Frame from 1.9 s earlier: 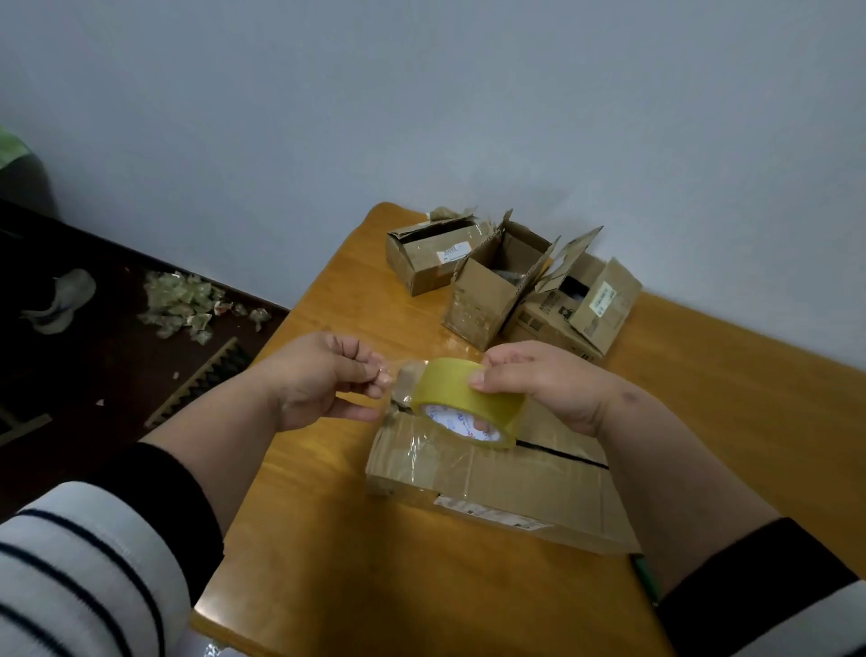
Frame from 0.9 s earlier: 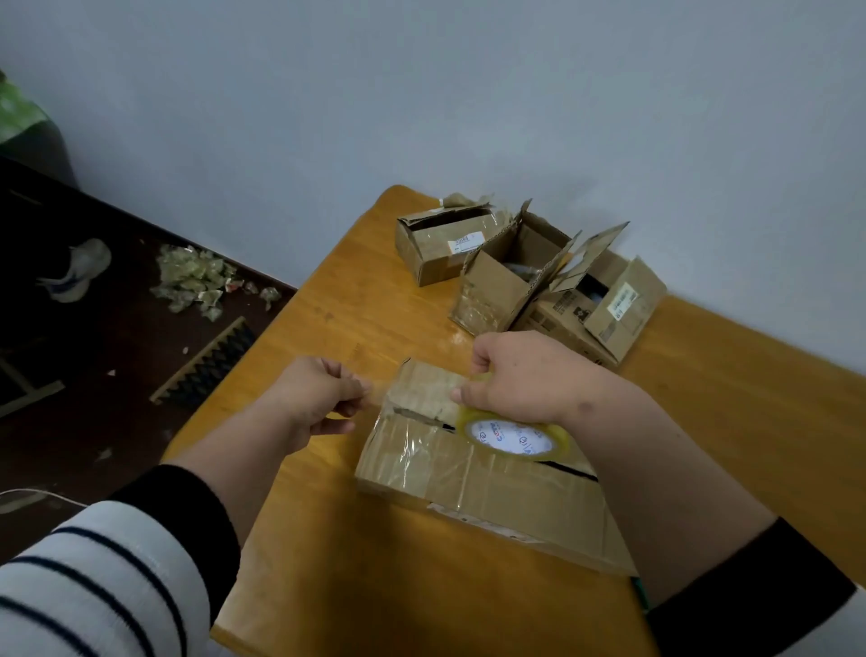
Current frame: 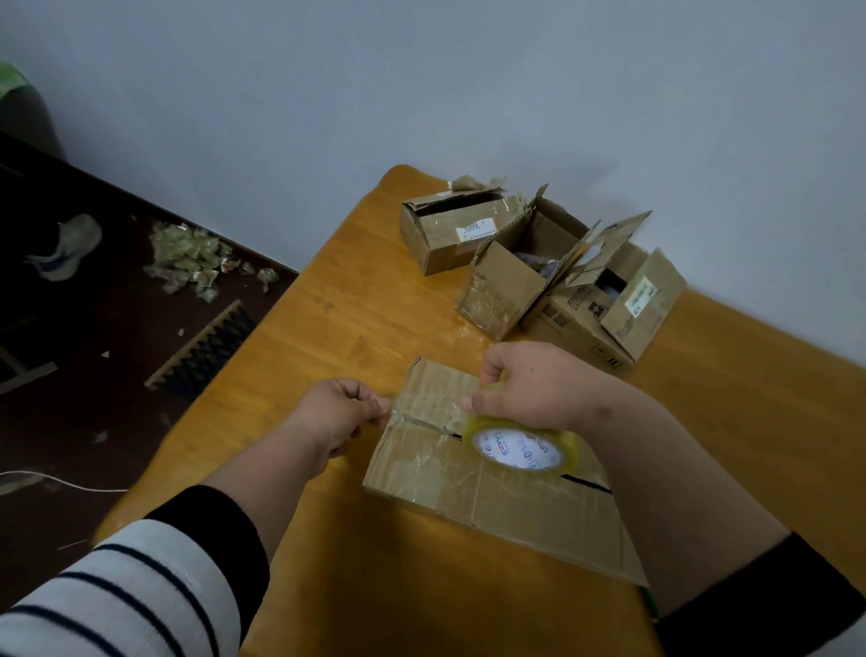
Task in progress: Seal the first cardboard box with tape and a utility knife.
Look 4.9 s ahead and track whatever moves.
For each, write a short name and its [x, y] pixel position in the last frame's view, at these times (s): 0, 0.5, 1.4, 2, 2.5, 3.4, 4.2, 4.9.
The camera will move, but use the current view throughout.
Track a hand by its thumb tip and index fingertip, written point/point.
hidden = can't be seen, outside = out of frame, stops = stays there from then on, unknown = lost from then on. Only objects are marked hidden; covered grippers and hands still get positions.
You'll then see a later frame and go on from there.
yellowish packing tape roll: [521, 438] [521, 436] [528, 440] [531, 446] [533, 439] [700, 471] [752, 522] [726, 522]
long closed cardboard box: [506, 475] [506, 475] [514, 480] [515, 484] [517, 486] [539, 466] stops
left hand: [386, 403]/[379, 411] [385, 394]/[380, 400] [425, 440]/[398, 383] [440, 487]/[463, 367] [433, 504]/[472, 361] [433, 505]/[462, 351] [431, 502]/[453, 345] [428, 502]/[448, 363]
right hand: [455, 400]/[485, 392] [457, 399]/[486, 391] [463, 404]/[491, 395] [476, 403]/[494, 395] [486, 399]/[520, 408] [692, 453]/[712, 458] [683, 469]/[715, 469] [665, 475]/[697, 461]

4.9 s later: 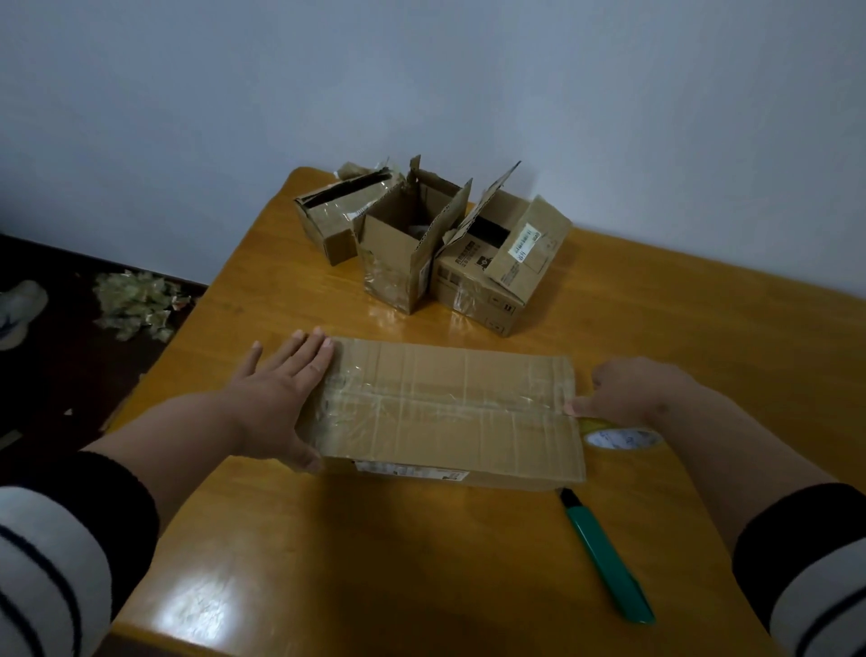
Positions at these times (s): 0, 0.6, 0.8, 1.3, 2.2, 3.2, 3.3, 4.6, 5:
yellowish packing tape roll: [621, 431] [618, 432] [617, 433] [615, 435] [611, 434] [605, 435] [598, 436] [590, 444] [595, 432]
long closed cardboard box: [441, 413] [438, 407] [438, 405] [430, 399] [421, 393] [427, 392] [429, 391] [430, 394] [420, 402]
left hand: [326, 465]/[326, 333] [389, 451]/[376, 360] [407, 458]/[380, 357] [455, 471]/[489, 344] [527, 486]/[537, 364] [549, 484]/[559, 367] [550, 483]/[560, 367] [584, 492]/[599, 399] [468, 489]/[461, 407]
right hand: [559, 400]/[596, 383] [557, 400]/[577, 390] [558, 401]/[575, 389] [557, 399]/[572, 392] [554, 403]/[583, 403] [572, 409]/[589, 418] [567, 412]/[578, 417] [586, 419]/[577, 409] [516, 433]/[506, 390]

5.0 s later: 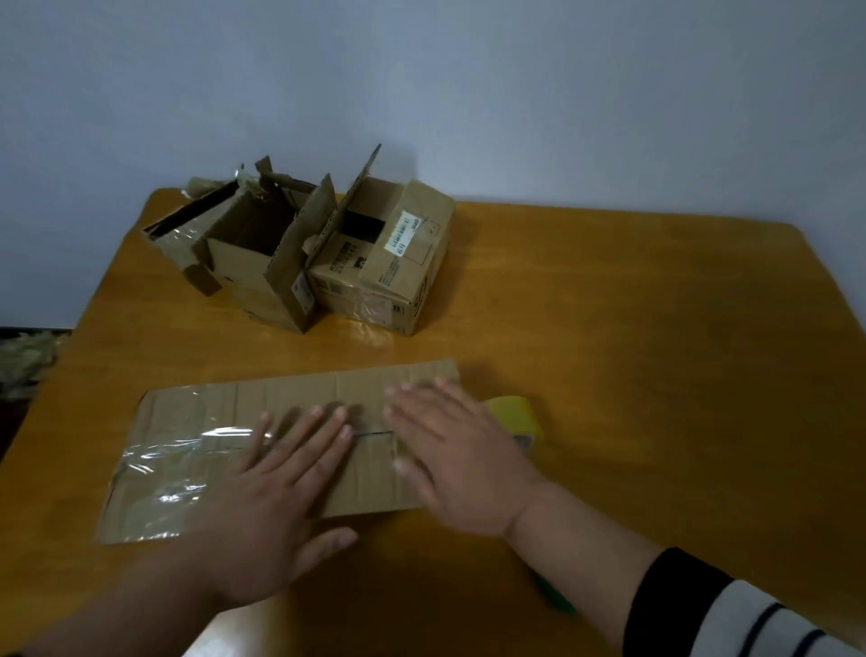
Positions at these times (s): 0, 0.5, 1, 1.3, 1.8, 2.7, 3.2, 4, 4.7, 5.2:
yellowish packing tape roll: [511, 421] [511, 421] [511, 421] [511, 421] [511, 421] [504, 417] [503, 419] [506, 333] [330, 221] [248, 228]
long closed cardboard box: [291, 444] [280, 455] [289, 455] [288, 454] [278, 451] [293, 446] [288, 446] [284, 409] [85, 551] [33, 516]
left hand: [355, 532]/[345, 436] [311, 521]/[298, 451] [245, 541]/[232, 430] [206, 536]/[197, 430] [217, 526]/[171, 416] [156, 425]/[137, 404] [127, 426]/[101, 390] [130, 445]/[142, 427] [244, 458]/[161, 199] [69, 550]/[42, 288]
right hand: [395, 459]/[387, 408] [324, 517]/[327, 432] [282, 552]/[274, 444] [304, 539]/[321, 437] [314, 499]/[357, 404] [400, 441]/[432, 378] [425, 433]/[437, 378] [425, 382]/[434, 325] [149, 431]/[114, 260] [146, 227]/[174, 78]

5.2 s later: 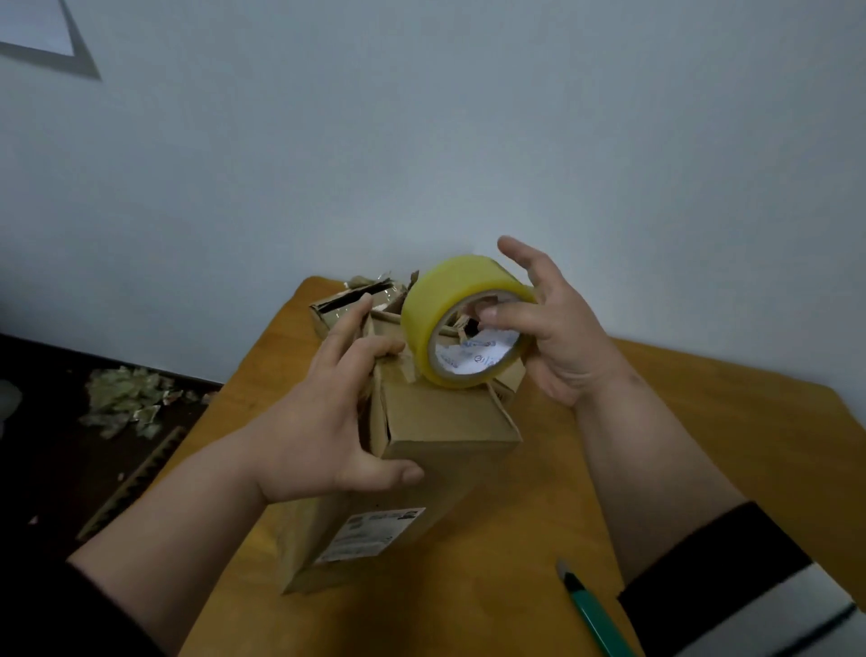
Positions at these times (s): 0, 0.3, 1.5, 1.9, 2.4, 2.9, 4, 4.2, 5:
yellowish packing tape roll: [468, 322] [485, 337] [402, 426] [467, 401] [416, 436] [410, 454] [646, 490] [636, 487] [682, 485]
long closed cardboard box: [399, 461] [340, 447] [268, 469] [350, 443] [443, 483] [457, 476] [483, 478] [487, 480] [488, 485]
left hand: [426, 482]/[416, 339] [327, 474]/[319, 338] [358, 493]/[370, 375] [422, 437]/[459, 310] [348, 552]/[349, 428] [410, 512]/[336, 438] [416, 506]/[358, 426] [422, 506]/[375, 432] [411, 492]/[374, 429]
right hand: [473, 318]/[487, 249] [490, 328]/[460, 283] [395, 465]/[383, 439] [470, 419]/[456, 395] [404, 455]/[410, 406] [408, 488]/[407, 442] [646, 490]/[638, 473] [642, 491]/[636, 476] [662, 476]/[674, 466]

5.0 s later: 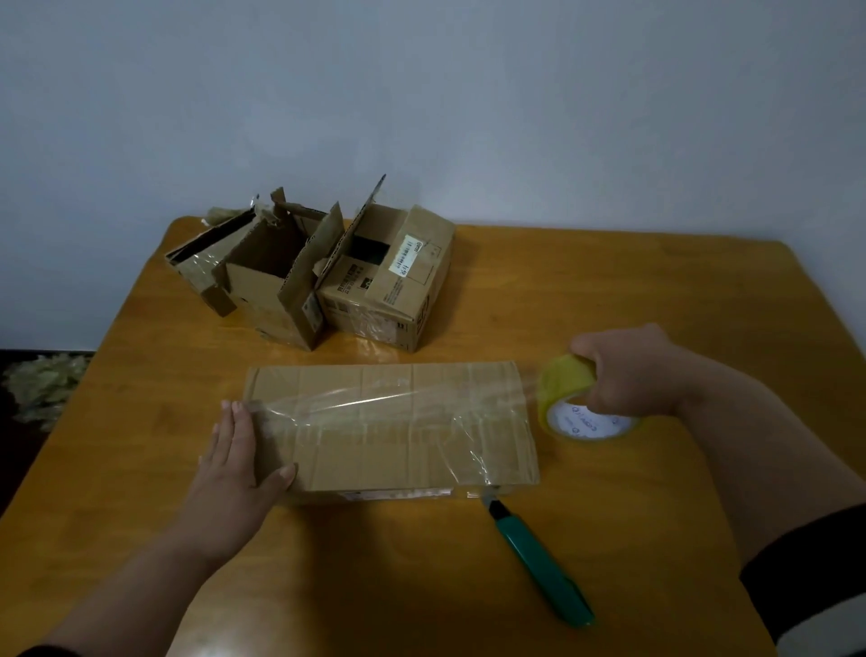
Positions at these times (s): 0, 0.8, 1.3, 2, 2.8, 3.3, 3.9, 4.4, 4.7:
yellowish packing tape roll: [586, 400] [562, 438] [568, 441] [549, 389] [228, 289] [335, 297] [260, 276] [317, 227] [436, 242]
long closed cardboard box: [388, 431] [380, 430] [388, 406] [365, 405] [197, 475] [153, 476] [177, 444] [185, 429] [200, 429]
left hand: [292, 460]/[236, 398] [456, 498]/[427, 405] [530, 493]/[538, 397] [504, 448]/[544, 315] [137, 525]/[95, 236] [72, 560]/[90, 279] [108, 550]/[149, 316] [116, 535]/[119, 265] [130, 529]/[141, 267]
right hand: [572, 389]/[584, 376] [572, 428]/[559, 420] [554, 453]/[553, 413] [535, 389]/[535, 347] [214, 293]/[218, 207] [317, 302]/[259, 225] [275, 276]/[142, 179] [290, 229]/[196, 132] [451, 221]/[365, 162]

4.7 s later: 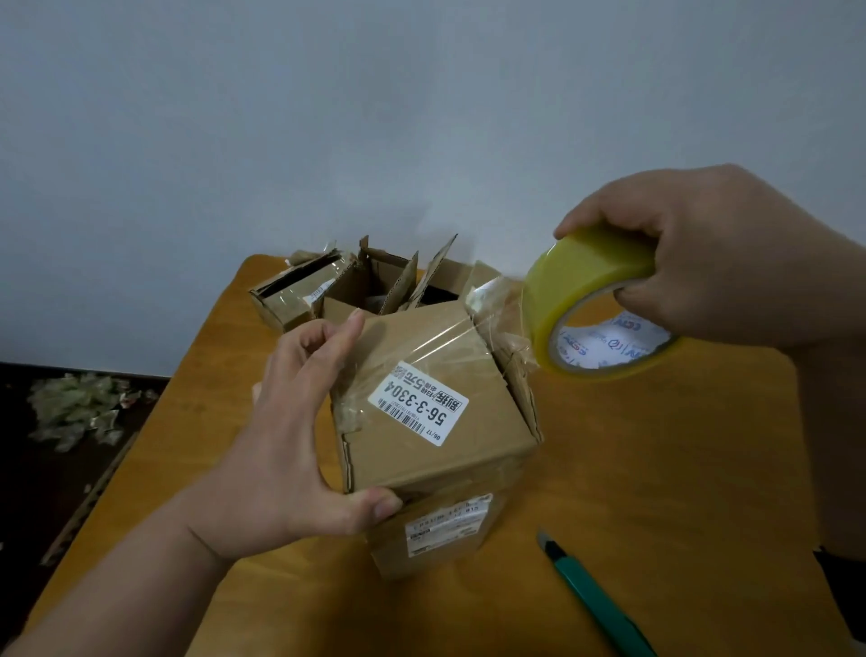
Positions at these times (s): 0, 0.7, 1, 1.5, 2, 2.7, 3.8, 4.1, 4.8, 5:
yellowish packing tape roll: [604, 305] [640, 251] [629, 269] [627, 252] [632, 256] [632, 263] [615, 280] [588, 303] [552, 345] [536, 362]
long closed cardboard box: [430, 436] [434, 440] [438, 447] [462, 447] [449, 446] [435, 455] [443, 472] [450, 476] [454, 475] [456, 469]
left hand: [401, 509]/[369, 308] [403, 512]/[372, 315] [409, 522]/[365, 312] [401, 523]/[394, 322] [490, 352]/[521, 345] [465, 344]/[468, 345] [436, 408]/[479, 367] [493, 327]/[480, 332] [503, 395]/[489, 322] [510, 411]/[504, 307]
right hand: [620, 291]/[547, 243] [659, 240]/[618, 176] [663, 258]/[615, 190] [675, 232]/[621, 166] [681, 237]/[623, 165] [669, 231]/[624, 149] [637, 248]/[594, 189] [616, 281]/[566, 234] [580, 323]/[536, 293] [552, 353]/[517, 328]

